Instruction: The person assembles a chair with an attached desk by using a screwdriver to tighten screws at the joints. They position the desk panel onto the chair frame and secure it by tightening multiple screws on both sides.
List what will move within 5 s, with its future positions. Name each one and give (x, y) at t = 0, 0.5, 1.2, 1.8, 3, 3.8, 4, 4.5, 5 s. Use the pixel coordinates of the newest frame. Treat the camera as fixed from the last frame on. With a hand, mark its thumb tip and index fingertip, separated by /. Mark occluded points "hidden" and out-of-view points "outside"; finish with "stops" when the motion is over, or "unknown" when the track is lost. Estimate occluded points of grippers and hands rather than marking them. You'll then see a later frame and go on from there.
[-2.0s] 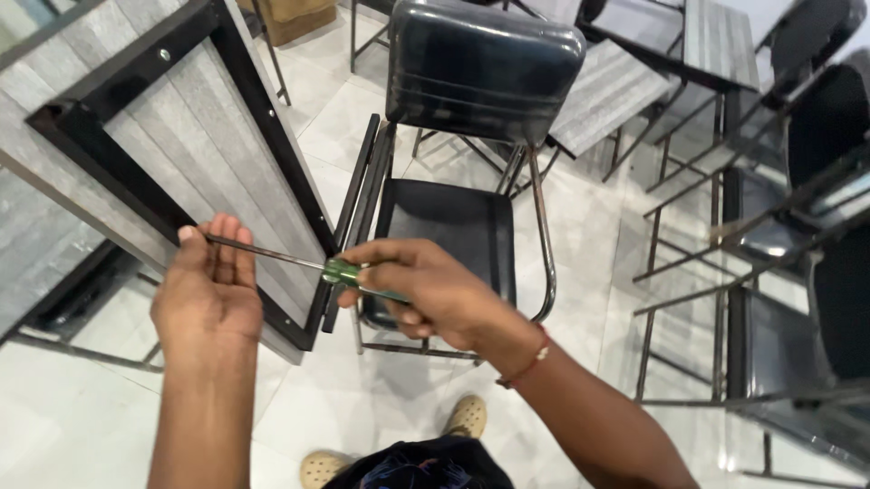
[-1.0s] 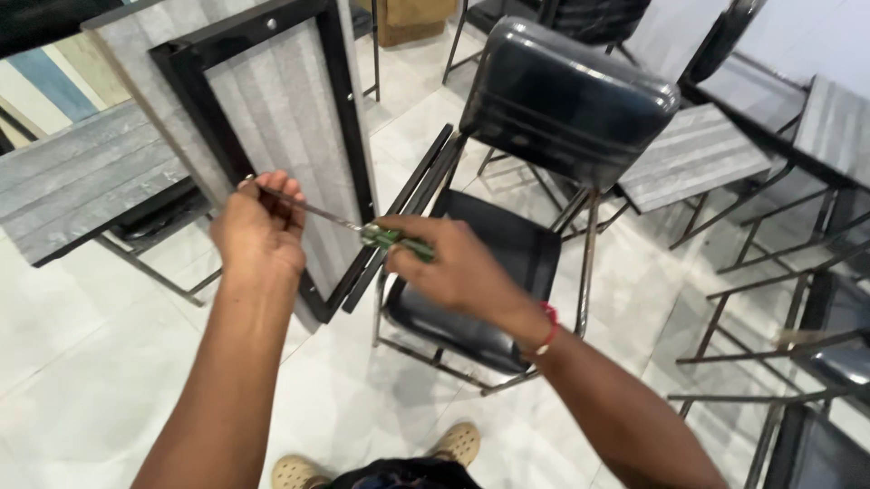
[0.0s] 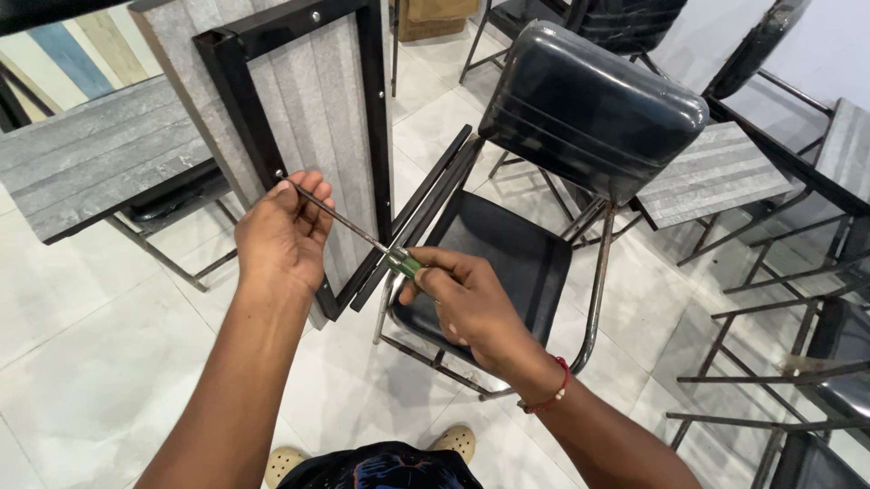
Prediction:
left hand: (286, 186)/(301, 177) (290, 181)/(305, 177) (291, 180)/(307, 174) (278, 181)/(294, 175) (270, 182)/(275, 170) (272, 191)/(279, 178) (277, 190)/(281, 176) (276, 189)/(299, 179) (273, 186)/(295, 175)
right hand: (423, 271)/(399, 261) (419, 277)/(402, 259) (414, 283)/(408, 249) (424, 249)/(399, 244) (403, 299)/(385, 253) (405, 273)/(391, 259) (417, 270)/(390, 268) (407, 296)/(389, 250) (406, 300)/(381, 246)

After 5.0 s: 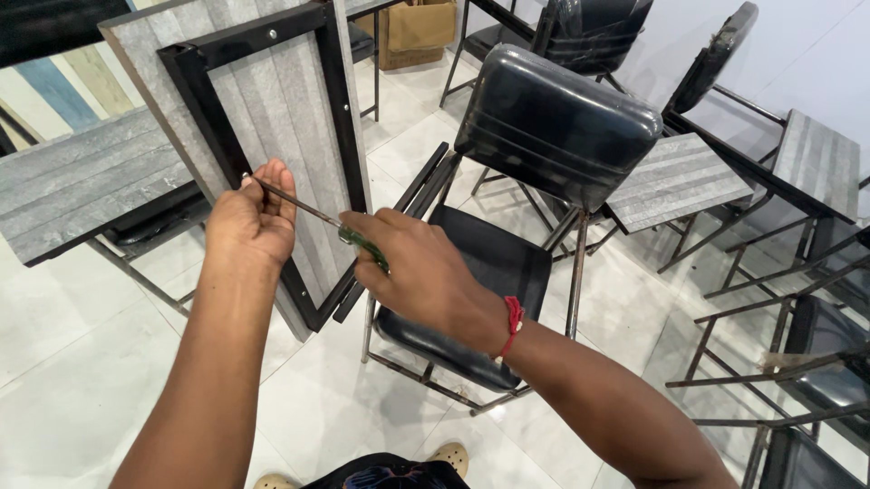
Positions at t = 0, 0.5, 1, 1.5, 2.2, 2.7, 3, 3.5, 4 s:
green-handled screwdriver: (347, 232) (347, 227) (315, 218) (356, 218) (337, 218) (358, 213) (360, 212) (361, 208) (363, 218)
left hand: (248, 177)/(269, 167) (244, 179)/(262, 172) (243, 182)/(255, 175) (199, 143)/(174, 153) (230, 148)/(170, 147) (294, 196)/(277, 171) (271, 188)/(267, 172) stops
right hand: (366, 262)/(342, 214) (364, 250)/(344, 215) (368, 262)/(328, 217) (373, 242)/(348, 204) (372, 256)/(340, 211) (373, 220)/(355, 207) (375, 228)/(367, 201) (385, 214)/(386, 216) (387, 221)/(382, 227)

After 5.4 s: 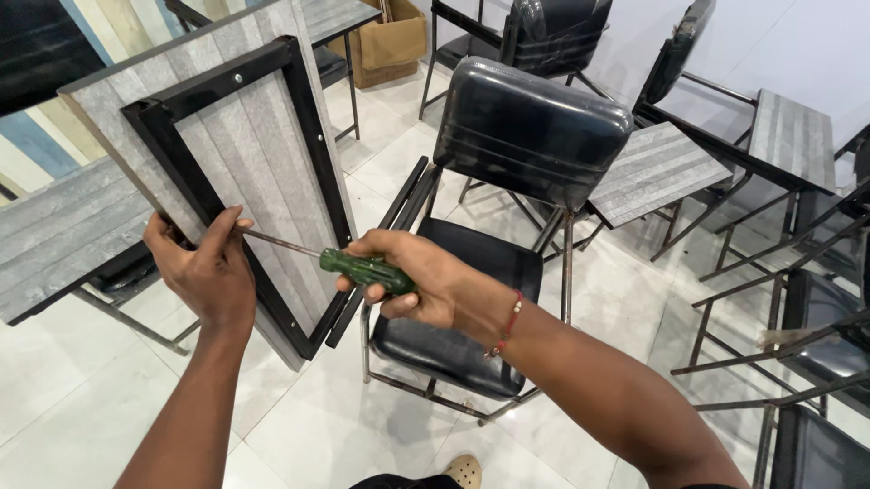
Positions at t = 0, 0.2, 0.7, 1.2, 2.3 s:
green-handled screwdriver: (329, 259) (335, 264) (326, 278) (338, 272) (338, 282)
left hand: (239, 222)/(238, 214) (239, 224)/(239, 215) (241, 223)/(235, 214) (242, 238)/(240, 215) (234, 230)/(212, 225)
right hand: (352, 263)/(338, 262) (360, 269)/(343, 258) (344, 291)/(329, 303) (355, 289)/(344, 274) (363, 290)/(343, 301)

